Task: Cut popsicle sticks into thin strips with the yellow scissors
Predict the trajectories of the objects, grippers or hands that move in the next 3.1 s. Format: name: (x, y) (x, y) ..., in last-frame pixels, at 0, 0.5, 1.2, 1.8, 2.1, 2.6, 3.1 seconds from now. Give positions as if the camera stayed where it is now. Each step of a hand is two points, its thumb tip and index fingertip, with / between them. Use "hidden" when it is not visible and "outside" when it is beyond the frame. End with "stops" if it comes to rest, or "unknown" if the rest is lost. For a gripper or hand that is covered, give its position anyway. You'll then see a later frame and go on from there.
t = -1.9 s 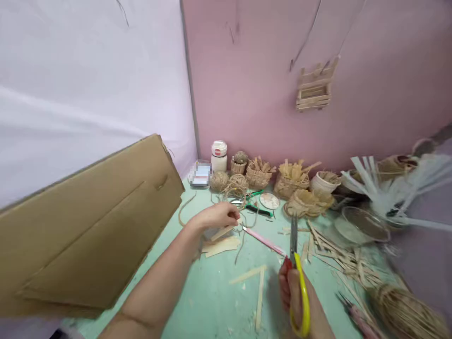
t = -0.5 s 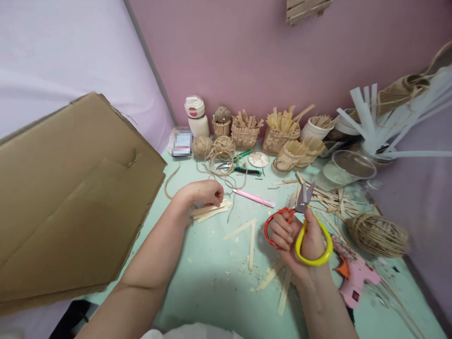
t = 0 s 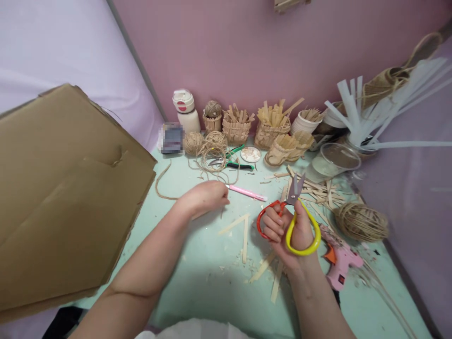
yellow and red scissors: (291, 213) (291, 215) (288, 216) (290, 214) (305, 215) stops
wooden popsicle stick: (245, 239) (245, 239) (245, 239) (245, 239) (245, 239) (245, 239) (242, 252)
left hand: (226, 201)/(222, 204) (249, 230)/(244, 229) (167, 145)/(170, 131) (229, 205)/(226, 209) (238, 231)/(236, 234) (247, 228)/(236, 224) (243, 234)/(240, 236)
right hand: (293, 199)/(283, 212) (293, 200)/(283, 214) (287, 201)/(278, 215) (288, 201)/(279, 214) (300, 203)/(291, 216) (298, 205)/(293, 222) (291, 205)/(294, 221)

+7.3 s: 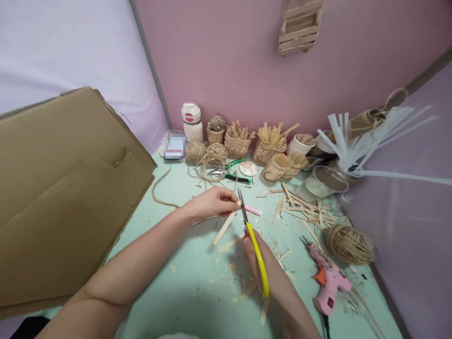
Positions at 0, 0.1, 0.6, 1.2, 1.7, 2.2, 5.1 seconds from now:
yellow and red scissors: (251, 236) (251, 236) (250, 237) (257, 232) (260, 229) (257, 231) hidden
wooden popsicle stick: (226, 226) (223, 224) (221, 223) (222, 216) (229, 203) (229, 200) (235, 223)
left hand: (244, 207)/(240, 209) (244, 208)/(240, 210) (242, 208)/(239, 211) (244, 203)/(239, 207) (247, 200)/(242, 204) (243, 194)/(245, 201) (248, 203)/(243, 203)
right hand: (242, 237)/(244, 249) (242, 236)/(243, 249) (243, 237)/(244, 249) (248, 231)/(249, 246) stops

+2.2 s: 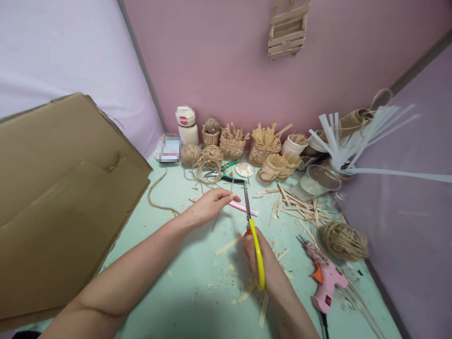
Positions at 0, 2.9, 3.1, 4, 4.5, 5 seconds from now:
yellow and red scissors: (253, 232) hidden (248, 236) (247, 240) (248, 240) (260, 229)
wooden popsicle stick: (225, 202) (231, 225) (227, 225) (207, 217) (205, 210) (208, 211)
left hand: (238, 196)/(241, 203) (243, 205)/(238, 204) (242, 205)/(238, 205) (230, 206)/(232, 210) (225, 207)/(226, 210) (223, 198)/(223, 198)

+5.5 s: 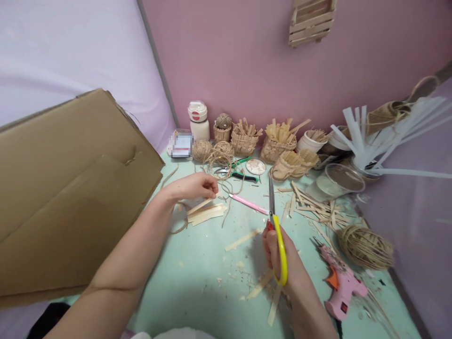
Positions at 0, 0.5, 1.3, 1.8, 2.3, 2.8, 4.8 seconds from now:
yellow and red scissors: (276, 228) (276, 228) (308, 232) (313, 232) (402, 279) (388, 269) (313, 224)
wooden popsicle stick: (240, 240) (240, 240) (254, 235) (245, 237) (251, 231) (255, 228) (272, 227)
left hand: (217, 197)/(217, 196) (216, 208)/(215, 210) (244, 234)/(243, 236) (253, 226)/(252, 230) (273, 283)/(266, 269) (261, 255)/(262, 259) (264, 244)/(261, 248)
right hand: (269, 228)/(266, 241) (269, 227)/(266, 241) (309, 223)/(292, 239) (318, 225)/(294, 235) (397, 259)/(353, 273) (383, 248)/(347, 270) (281, 219)/(291, 224)

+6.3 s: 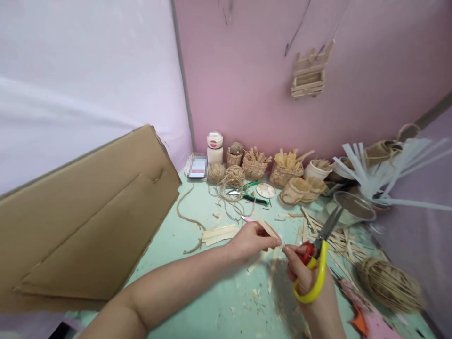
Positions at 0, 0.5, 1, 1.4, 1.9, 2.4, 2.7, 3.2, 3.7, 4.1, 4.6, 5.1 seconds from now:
yellow and red scissors: (316, 253) (301, 256) (285, 258) (296, 252) (278, 243) (278, 243) (279, 244) (279, 243) (280, 243) (278, 244) (277, 248) (289, 248)
wooden popsicle stick: (270, 232) (253, 245) (236, 266) (244, 238) (237, 216) (237, 217) (236, 217) (237, 215) (238, 217) (239, 220) (240, 218) (216, 228)
left hand: (287, 242)/(280, 241) (262, 218)/(261, 227) (255, 270)/(255, 269) (257, 232)/(260, 233) (252, 210)/(253, 209) (252, 213)/(256, 211) (251, 213)/(255, 213) (252, 209)/(256, 206) (253, 213)/(258, 209) (253, 214)/(259, 211) (253, 215)/(259, 212) (227, 226)/(227, 226)
right hand: (283, 244)/(288, 255) (271, 252)/(278, 257) (260, 264)/(269, 262) (273, 250)/(284, 253) (275, 250)/(282, 240) (274, 250)/(278, 242) (277, 252)/(278, 245) (277, 249)/(281, 242) (275, 251)/(279, 244) (276, 251)/(278, 246) (269, 253)/(275, 256) (274, 253)/(280, 251)

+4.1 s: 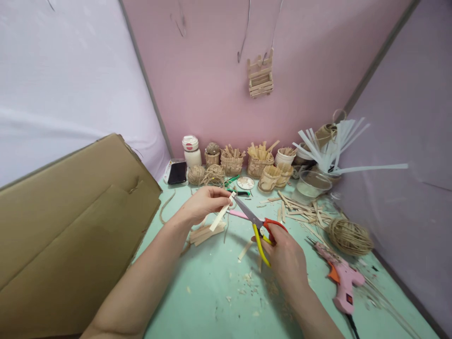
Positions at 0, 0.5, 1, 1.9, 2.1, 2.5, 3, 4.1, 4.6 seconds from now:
wooden popsicle stick: (222, 213) (223, 211) (203, 228) (203, 234) (203, 234) (203, 233) (202, 233) (238, 217) (241, 224)
left hand: (232, 203)/(238, 199) (233, 204)/(238, 200) (213, 222)/(213, 223) (213, 227)/(212, 227) (214, 226)/(213, 227) (214, 227)/(213, 228) (213, 227)/(212, 227) (248, 208)/(250, 203) (251, 215)/(253, 210)
right hand: (259, 234)/(261, 229) (253, 236)/(258, 238) (257, 234)/(262, 232) (256, 235)/(261, 234) (256, 235)/(261, 235) (256, 235)/(261, 235) (255, 236)/(261, 234) (256, 236)/(251, 239) (256, 235)/(253, 242)

